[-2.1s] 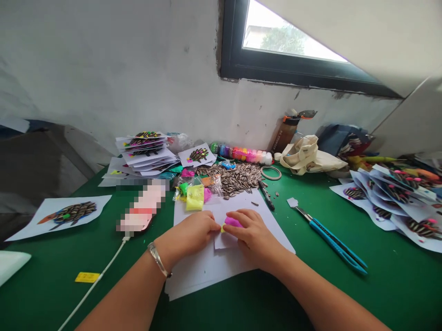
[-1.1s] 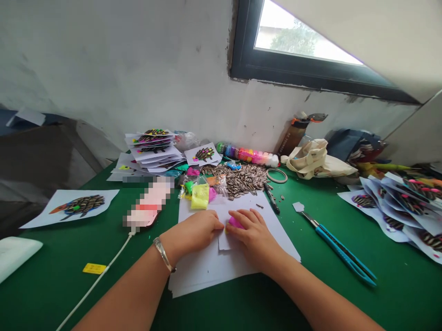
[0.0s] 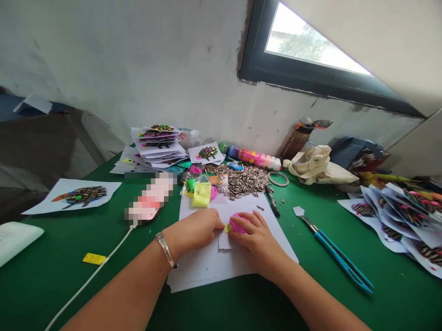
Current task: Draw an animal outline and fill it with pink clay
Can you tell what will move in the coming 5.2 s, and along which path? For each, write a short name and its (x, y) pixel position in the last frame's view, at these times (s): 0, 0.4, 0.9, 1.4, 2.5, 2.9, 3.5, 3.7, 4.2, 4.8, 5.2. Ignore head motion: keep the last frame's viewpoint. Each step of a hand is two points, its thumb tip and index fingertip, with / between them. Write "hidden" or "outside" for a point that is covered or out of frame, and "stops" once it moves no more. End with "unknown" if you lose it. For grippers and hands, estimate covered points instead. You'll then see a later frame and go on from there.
small white paper with pink and yellow clay animal: (235, 232) (235, 232) (235, 232) (243, 226) (248, 219) (232, 228) stops
left hand: (217, 231)/(216, 240) (219, 232)/(217, 241) (218, 232)/(218, 242) (221, 230)/(217, 241) (229, 232)/(224, 226) (226, 232)/(226, 223) (225, 237)/(222, 229) stops
right hand: (242, 238)/(227, 235) (243, 239)/(227, 234) (242, 237)/(225, 232) (260, 214)/(249, 205) (264, 207)/(261, 211) (267, 203)/(262, 201) (238, 220)/(232, 225) (231, 222)/(227, 226) (234, 222)/(228, 225) (233, 223)/(227, 225) (235, 220)/(231, 222)

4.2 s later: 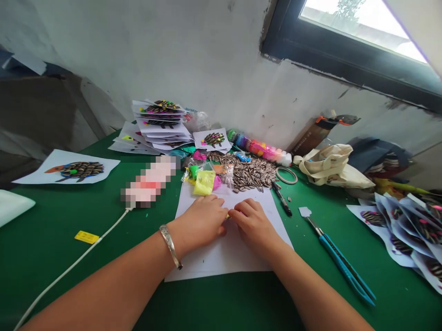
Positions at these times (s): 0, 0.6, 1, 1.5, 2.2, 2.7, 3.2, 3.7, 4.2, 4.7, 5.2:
left hand: (224, 229)/(222, 222) (224, 229)/(223, 222) (225, 229)/(222, 222) (224, 229)/(224, 222) (224, 230)/(223, 222) (224, 230)/(223, 222) (225, 232)/(227, 220) (224, 232)/(226, 221) (223, 231)/(227, 221) (223, 231)/(229, 216) (226, 231)/(234, 214)
right hand: (236, 216)/(228, 218) (234, 217)/(228, 218) (237, 214)/(232, 215) (237, 222)/(228, 224) (243, 221)/(233, 223) (242, 223)/(230, 225) (239, 226)/(230, 230) (242, 219)/(232, 221) (247, 214)/(236, 214) (260, 201)/(255, 201) (262, 200)/(255, 200)

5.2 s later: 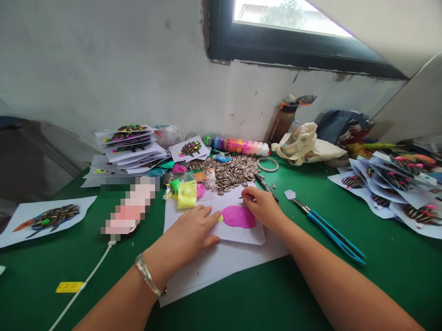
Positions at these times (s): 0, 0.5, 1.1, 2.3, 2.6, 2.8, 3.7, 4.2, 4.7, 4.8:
black clay in clear plastic packet: hidden hidden hidden (154, 173) (162, 166) (163, 164) (213, 220) (211, 221) (211, 229) (210, 229)
left hand: (216, 238)/(222, 218) (215, 242)/(221, 219) (215, 246)/(218, 217) (176, 192)/(178, 189) (172, 176)/(174, 175) (173, 177)/(175, 176) (222, 208)/(223, 212) (222, 217)/(217, 224) (224, 226)/(222, 232) (223, 225)/(222, 230)
right hand: (246, 196)/(241, 198) (245, 197)/(243, 203) (246, 197)/(241, 194) (233, 206)/(226, 212) (232, 206)/(226, 212) (232, 206)/(225, 213) (227, 202)/(230, 219) (228, 216)/(225, 212) (229, 227)/(227, 220) (227, 226)/(226, 215)

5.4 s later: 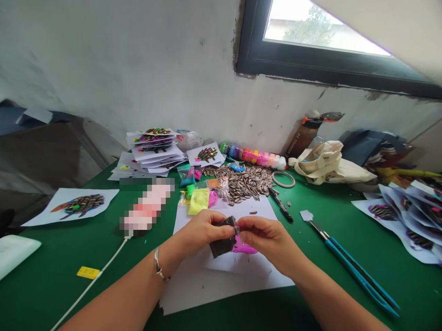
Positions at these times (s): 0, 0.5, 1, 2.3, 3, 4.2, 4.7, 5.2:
black clay in clear plastic packet: (223, 238) (223, 241) (222, 244) (223, 242) (225, 240) (226, 247) (221, 246) (223, 242)
left hand: (237, 232)/(228, 238) (239, 236)/(230, 241) (241, 234)/(230, 243) (242, 235)/(232, 240) (242, 229)/(233, 235) (244, 234)/(237, 241) (243, 234)/(235, 240) (244, 226)/(233, 236)
right hand: (240, 234)/(236, 229) (243, 234)/(234, 236) (241, 237)/(235, 241) (244, 232)/(236, 235) (245, 218)/(249, 236) (243, 232)/(238, 234) (246, 235)/(234, 235) (247, 226)/(241, 229)

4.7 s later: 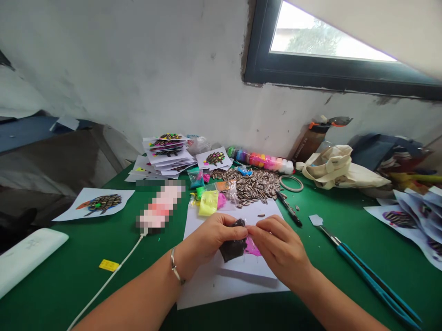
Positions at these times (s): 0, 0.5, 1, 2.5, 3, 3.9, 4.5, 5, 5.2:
black clay in clear plastic packet: (233, 242) (235, 239) (231, 231) (223, 220) (222, 221) (218, 215) stops
tiny bit of black clay: hidden hidden (260, 215) (254, 225) (250, 229) (236, 230) (228, 238) stops
left hand: (254, 232)/(245, 238) (254, 226)/(243, 235) (246, 214)/(242, 221) (236, 206)/(232, 212) (236, 205)/(232, 210) (232, 201)/(226, 208) stops
right hand: (256, 234)/(244, 234) (256, 226)/(251, 229) (261, 213)/(264, 228) (253, 225)/(258, 233) (253, 228)/(254, 237) (240, 231)/(232, 236) (233, 238)/(228, 242) (235, 239)/(231, 242) (233, 240)/(231, 243)

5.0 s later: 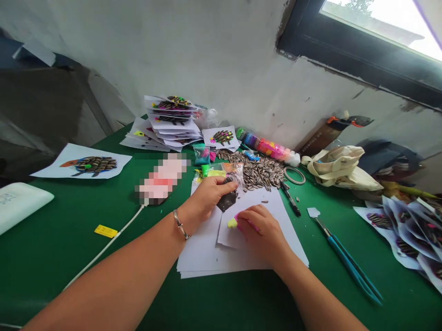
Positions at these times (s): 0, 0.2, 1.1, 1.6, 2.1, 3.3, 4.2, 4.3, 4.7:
tiny bit of black clay: (235, 219) (236, 219) (230, 223) (233, 223) hidden hidden (233, 230) (233, 230) hidden
right hand: (240, 219)/(236, 222) (237, 220)/(235, 223) (235, 223)/(229, 224) (240, 224)/(232, 221) (236, 225)/(226, 220) (235, 226)/(228, 225) (245, 235)/(234, 238) (245, 235)/(233, 237) (243, 233)/(230, 232)

